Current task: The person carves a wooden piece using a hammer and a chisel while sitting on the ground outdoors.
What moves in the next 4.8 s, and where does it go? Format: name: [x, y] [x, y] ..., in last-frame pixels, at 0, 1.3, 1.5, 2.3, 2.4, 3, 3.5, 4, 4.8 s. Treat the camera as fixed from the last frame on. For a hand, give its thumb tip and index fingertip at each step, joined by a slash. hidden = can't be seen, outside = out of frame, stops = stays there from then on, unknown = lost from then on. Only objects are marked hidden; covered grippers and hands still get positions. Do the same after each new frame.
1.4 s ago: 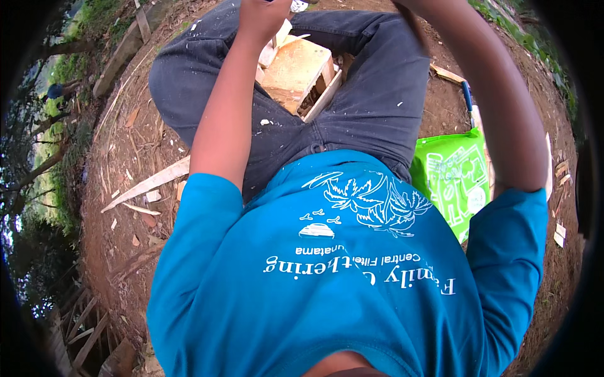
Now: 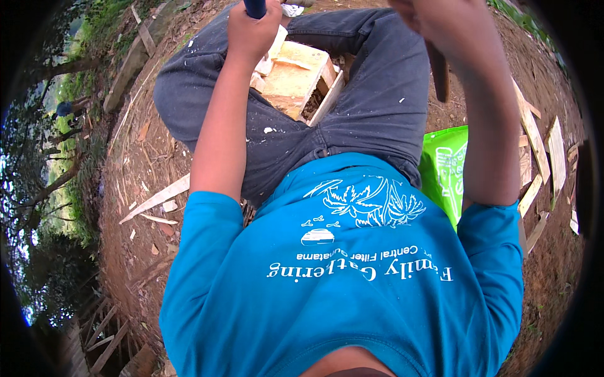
blue-handled chisel: [256, 11] [253, 8] [260, 5] [239, 7] [236, 2] [244, 8] [251, 10] [246, 12] [232, 15]
wooden-handled hammer: [430, 42] outside outside outside [425, 19] [458, 55] [458, 39] [410, 32] [402, 20]
left hand: [269, 6]/[265, 16] [270, 0]/[271, 9] outside/[279, 6] outside/[257, 9] outside/[255, 8] outside/[260, 14] [267, 3]/[263, 14] [259, 3]/[262, 14] outside/[261, 15]

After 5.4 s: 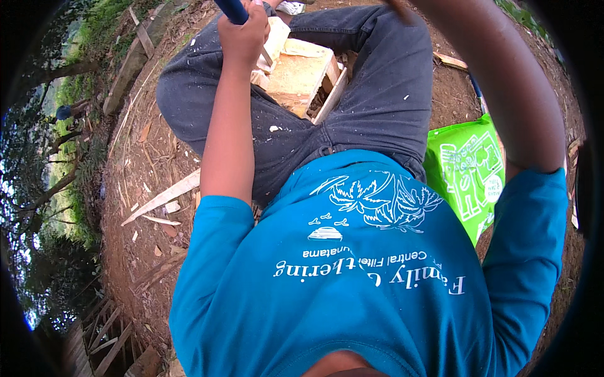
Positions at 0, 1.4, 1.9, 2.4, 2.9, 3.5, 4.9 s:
blue-handled chisel: [237, 15] [245, 19] [232, 22] [220, 23] [259, 17] [248, 15] [261, 17]
wooden-handled hammer: [398, 8] hidden hidden [425, 43] [400, 23] outside [425, 37]
left hand: [256, 3]/[254, 14] [268, 6]/[261, 24] [256, 10]/[250, 29] [248, 2]/[244, 22] [276, 5]/[274, 15] [263, 5]/[260, 20] [272, 11]/[272, 22]

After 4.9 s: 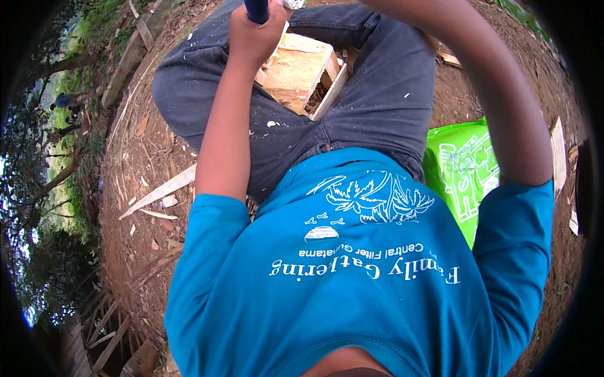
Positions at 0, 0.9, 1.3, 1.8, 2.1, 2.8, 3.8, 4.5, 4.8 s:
blue-handled chisel: [258, 15] [223, 24] [258, 25] [212, 18] [247, 10] outside outside [261, 2] [272, 1]
wooden-handled hammer: [427, 38] [417, 64] [415, 53] [414, 42] [395, 36] outside outside outside outside
left hand: [269, 8]/[268, 20] [248, 6]/[243, 27] [276, 15]/[265, 35] outside/[236, 19] [261, 1]/[261, 13] outside outside/[273, 3] outside/[279, 8] outside/[285, 8]
right hand: outside outside outside outside [367, 9]/[349, 2] outside outside outside outside

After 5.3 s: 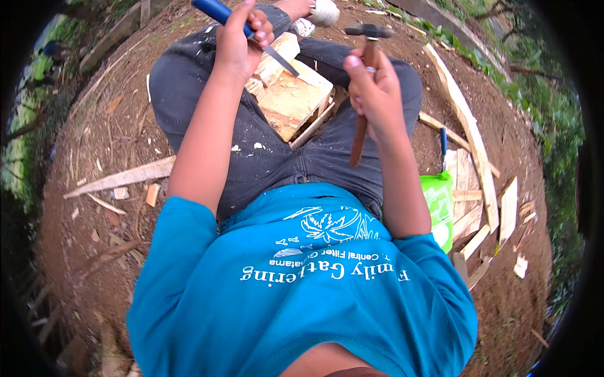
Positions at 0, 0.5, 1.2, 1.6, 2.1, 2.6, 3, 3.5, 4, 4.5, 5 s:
blue-handled chisel: [243, 30] [327, 49] [401, 81] [423, 111] [343, 129] [347, 141] [354, 142] [363, 137] [364, 133] [364, 134] [392, 91]
wooden-handled hammer: [365, 90] [349, 90] [376, 113] [395, 131] [364, 95] [371, 98] [376, 100] [373, 108] [372, 108] [373, 109] [372, 129]
small notched wooden piece: [275, 60] [275, 60] [297, 70] [268, 52] [274, 95] [293, 105] [296, 104] [296, 96] [298, 100] [300, 101] [313, 66]
left hand: [244, 3]/[251, 20] [274, 29]/[275, 28] [305, 73]/[296, 50] [259, 41]/[242, 15] [295, 117]/[247, 61] [305, 121]/[276, 80] [310, 122]/[277, 81] [303, 108]/[275, 72] [307, 110]/[253, 54] [303, 113]/[245, 62] [315, 63]/[317, 40]
right hand: [349, 59]/[350, 54] [320, 63]/[336, 59] [372, 77]/[380, 77] [400, 103]/[403, 99] [310, 108]/[331, 87] [307, 120]/[336, 91] [315, 110]/[335, 79] [324, 111]/[344, 88] [324, 108]/[343, 88] [325, 108]/[344, 88] [365, 90]/[373, 87]

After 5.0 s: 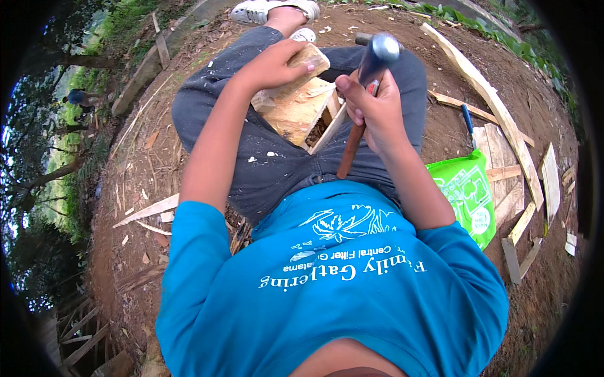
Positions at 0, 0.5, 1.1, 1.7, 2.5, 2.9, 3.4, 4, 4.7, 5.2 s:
blue-handled chisel: [371, 72] [353, 46] [321, 37] [321, 39] [331, 35] [341, 31] [339, 30] [319, 26] [307, 41] [314, 41]
wooden-handled hammer: [363, 113] [355, 101] [410, 90] [422, 95] [434, 59] [403, 32] [417, 36] [438, 40] [436, 55] [433, 59]
left hand: [310, 69]/[308, 48] [320, 45]/[318, 41] [341, 31]/[339, 28] [344, 32]/[340, 31] [352, 38]/[345, 26] [359, 36]/[352, 25] [352, 33]/[344, 21] [337, 11]/[332, 14] [327, 14]/[320, 14] [332, 17]/[324, 14]
right hand: [342, 78]/[356, 74] [357, 48]/[345, 61] [401, 45]/[392, 44] [418, 54]/[399, 52] outside/[375, 4] outside/[364, 6] outside/[366, 3] outside outside/[389, 13] outside

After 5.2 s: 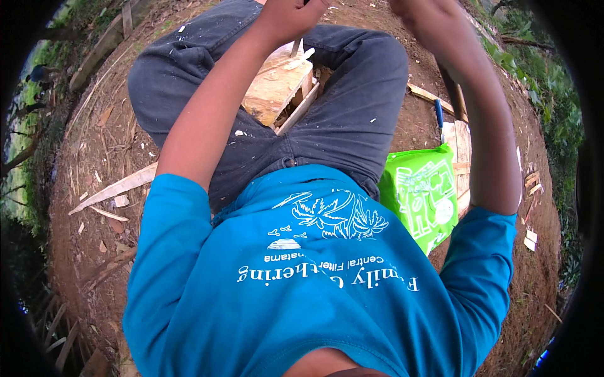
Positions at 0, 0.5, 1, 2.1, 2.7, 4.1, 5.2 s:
blue-handled chisel: [302, 14] [312, 4] [298, 26] outside [297, 1] [301, 2] outside
wooden-handled hammer: [442, 61] [431, 25] [441, 25] [425, 36] [440, 71] [429, 61] [409, 52]
left hand: outside outside outside outside [318, 0]/outside outside outside
right hand: outside outside outside outside/[395, 4] [425, 2]/outside outside outside

